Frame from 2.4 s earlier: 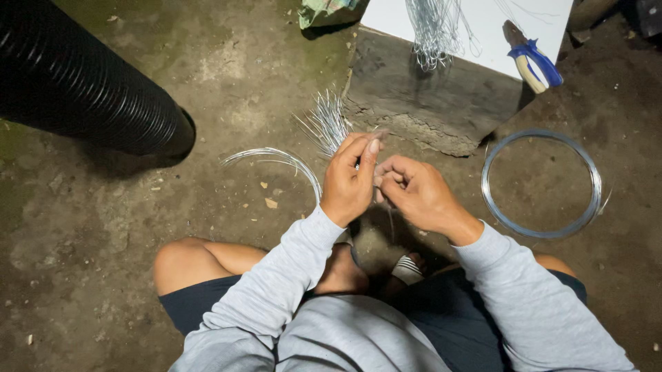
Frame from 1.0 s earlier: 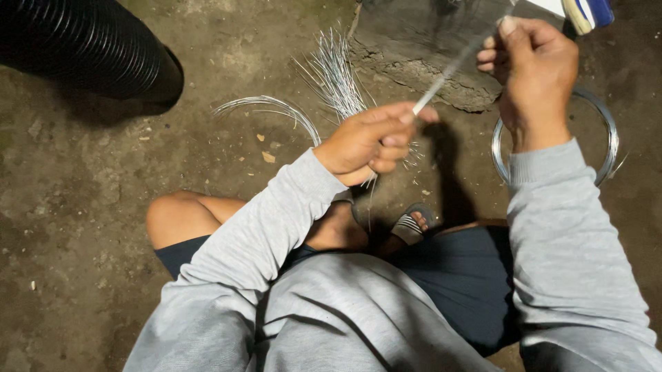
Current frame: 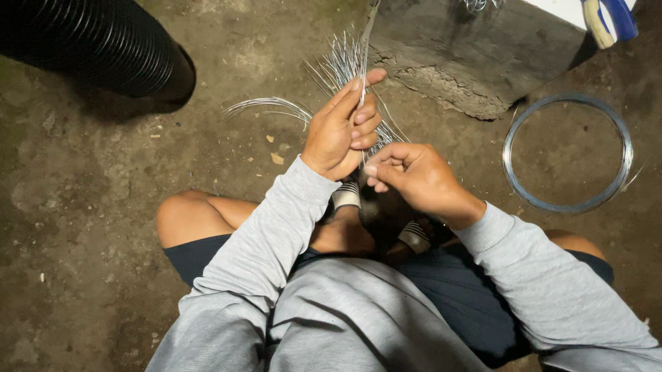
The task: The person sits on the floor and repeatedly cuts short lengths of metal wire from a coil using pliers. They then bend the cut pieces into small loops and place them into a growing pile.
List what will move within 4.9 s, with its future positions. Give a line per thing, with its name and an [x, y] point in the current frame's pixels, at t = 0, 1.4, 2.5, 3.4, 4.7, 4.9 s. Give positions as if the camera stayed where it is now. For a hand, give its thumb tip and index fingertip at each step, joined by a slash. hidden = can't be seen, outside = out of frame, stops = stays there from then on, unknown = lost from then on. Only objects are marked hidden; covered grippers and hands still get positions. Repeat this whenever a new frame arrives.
looped bunch of thin silver wires: [364, 88] [368, 93] [420, 115] [397, 158] [402, 141] [411, 136]
left hand: [357, 84]/[384, 76] [363, 94]/[384, 83] [354, 170]/[360, 151] [398, 178]/[394, 162] [403, 146]/[398, 137] [409, 144]/[408, 129]
right hand: [370, 167]/[368, 172] [375, 152]/[376, 152] [458, 83]/[443, 84] [413, 135]/[406, 141] [424, 129]/[420, 132] [425, 132]/[422, 135]

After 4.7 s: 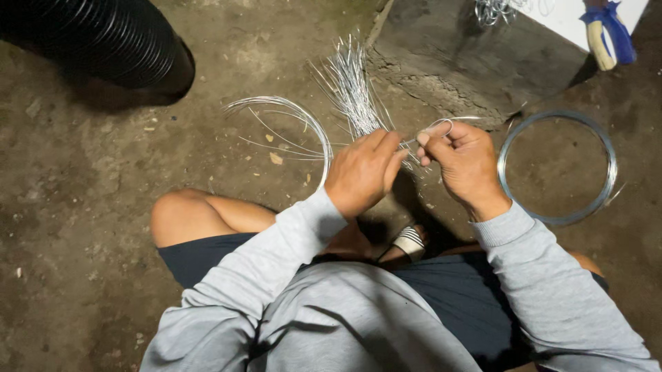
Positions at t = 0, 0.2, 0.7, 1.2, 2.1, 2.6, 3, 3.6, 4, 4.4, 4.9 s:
looped bunch of thin silver wires: [401, 147] [410, 143] [407, 142] [399, 139] [410, 174] [395, 149] [406, 176] [399, 161] [398, 161] [398, 152] [405, 174]
left hand: [403, 153]/[398, 143] [409, 150]/[409, 135] [400, 148]/[406, 138] [392, 145]/[394, 136] [402, 177]/[404, 170] [395, 151]/[395, 146] [402, 180]/[406, 176] [395, 168]/[395, 161] [393, 164]/[393, 160] [393, 155]/[389, 151] [403, 177]/[406, 172]
right hand: [422, 136]/[419, 139] [424, 139]/[420, 142] [417, 145]/[415, 148] [440, 132]/[446, 118] [431, 151]/[430, 142] [409, 194]/[409, 188] [426, 160]/[416, 155] [426, 174]/[423, 173] [409, 179]/[404, 175] [414, 190]/[424, 193] [422, 152]/[415, 155]

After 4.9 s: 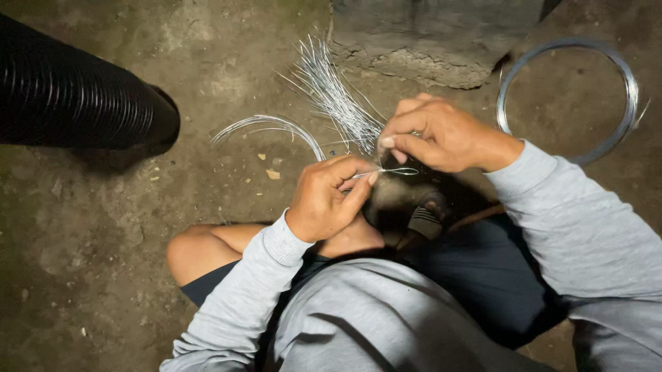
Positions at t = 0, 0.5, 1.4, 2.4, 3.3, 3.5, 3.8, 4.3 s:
looped bunch of thin silver wires: [376, 173] [363, 154] [354, 151] [377, 158] [411, 108] [384, 133] [261, 79] [258, 109]
left hand: [373, 177]/[375, 170] [361, 160]/[360, 157] [353, 155]/[348, 155] [344, 174]/[346, 173] [371, 161]/[365, 140] [375, 134]/[386, 134] [326, 120]/[335, 117] [315, 136]/[324, 115]
right hand: [390, 146]/[385, 150] [391, 180]/[387, 183] [374, 186]/[368, 195] [429, 139]/[434, 151] [433, 125]/[433, 125] [397, 154]/[386, 140] [464, 42]/[491, 13] [556, 1]/outside

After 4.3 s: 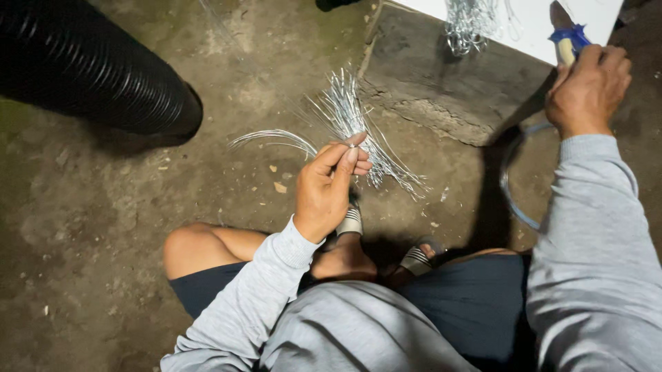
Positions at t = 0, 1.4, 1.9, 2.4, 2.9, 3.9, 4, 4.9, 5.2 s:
blue and cream handled pliers: [568, 39] [376, 197] [376, 201] [373, 198] [373, 207] [375, 201] [374, 198] [371, 195] [371, 194]
looped bunch of thin silver wires: [305, 119] [379, 114] [387, 120] [382, 120] [387, 136] [379, 126] stops
left hand: [354, 153]/[364, 136] [342, 178]/[342, 174] [346, 181]/[347, 179] [347, 178]/[350, 177] [344, 186]/[345, 184] [337, 173]/[349, 180] [338, 176]/[350, 182] [349, 178]/[345, 168] [348, 177]/[345, 164]
right hand: [570, 78]/[586, 67] [378, 214]/[376, 218] [379, 215]/[384, 223] [378, 213]/[376, 223] [376, 219]/[368, 234] [381, 218]/[375, 205] [380, 217]/[375, 201] [380, 212]/[389, 204] [379, 211]/[390, 207]

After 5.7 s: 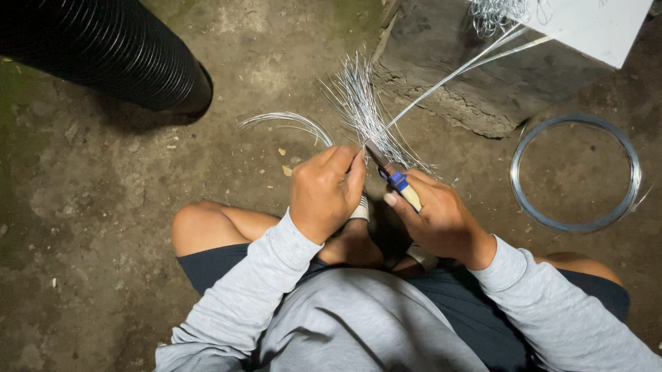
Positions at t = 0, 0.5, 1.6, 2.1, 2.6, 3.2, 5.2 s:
blue and cream handled pliers: [395, 180] [393, 181] [392, 182] [391, 183] [391, 185] [530, 98] hidden
looped bunch of thin silver wires: [403, 113] [404, 116] [403, 113] [402, 111] [401, 111] [430, 63] hidden
left hand: [363, 157]/[359, 154] [361, 155]/[365, 154] [359, 152]/[365, 158] [357, 151]/[364, 159] [353, 151]/[362, 159] [410, 95]/[417, 100] [345, 200]/[345, 194]
right hand: [389, 199]/[392, 190] [388, 201]/[391, 190] [387, 202]/[386, 185] [384, 201]/[386, 186] [385, 203]/[385, 189] [510, 123]/[525, 122] [550, 135]/[566, 128]

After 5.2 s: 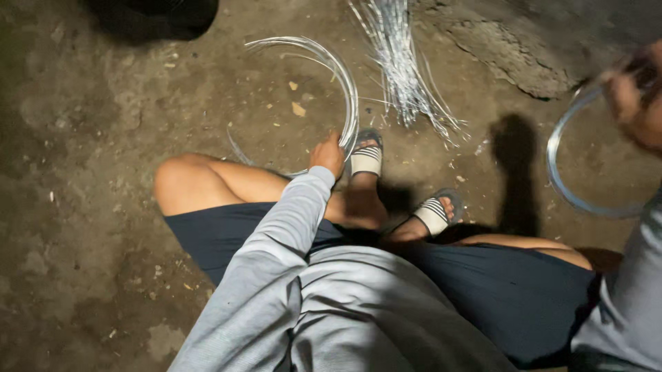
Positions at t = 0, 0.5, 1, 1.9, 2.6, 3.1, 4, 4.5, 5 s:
long curved silver wire strand: hidden [300, 100] [314, 168] [588, 143] [606, 143] [579, 114] [489, 88] [448, 104] [374, 65]
short silver wire piece: hidden hidden hidden hidden [453, 101] [544, 2] [478, 93] [443, 92] [361, 40]
left hand: [337, 146]/[338, 139] [294, 116]/[291, 109] [364, 197]/[382, 175] [435, 142]/[445, 132] [485, 128]/[489, 121] [544, 20]/[553, 8] [461, 105]/[483, 84] [438, 84]/[442, 79] [358, 39]/[359, 28]
right hand: [581, 100]/[604, 93] [446, 171]/[453, 147] [455, 127]/[441, 126] [580, 150]/[562, 141] [604, 148]/[578, 143] [572, 136]/[554, 127] [488, 104]/[501, 85] [448, 119]/[461, 119] [411, 142]/[415, 135]

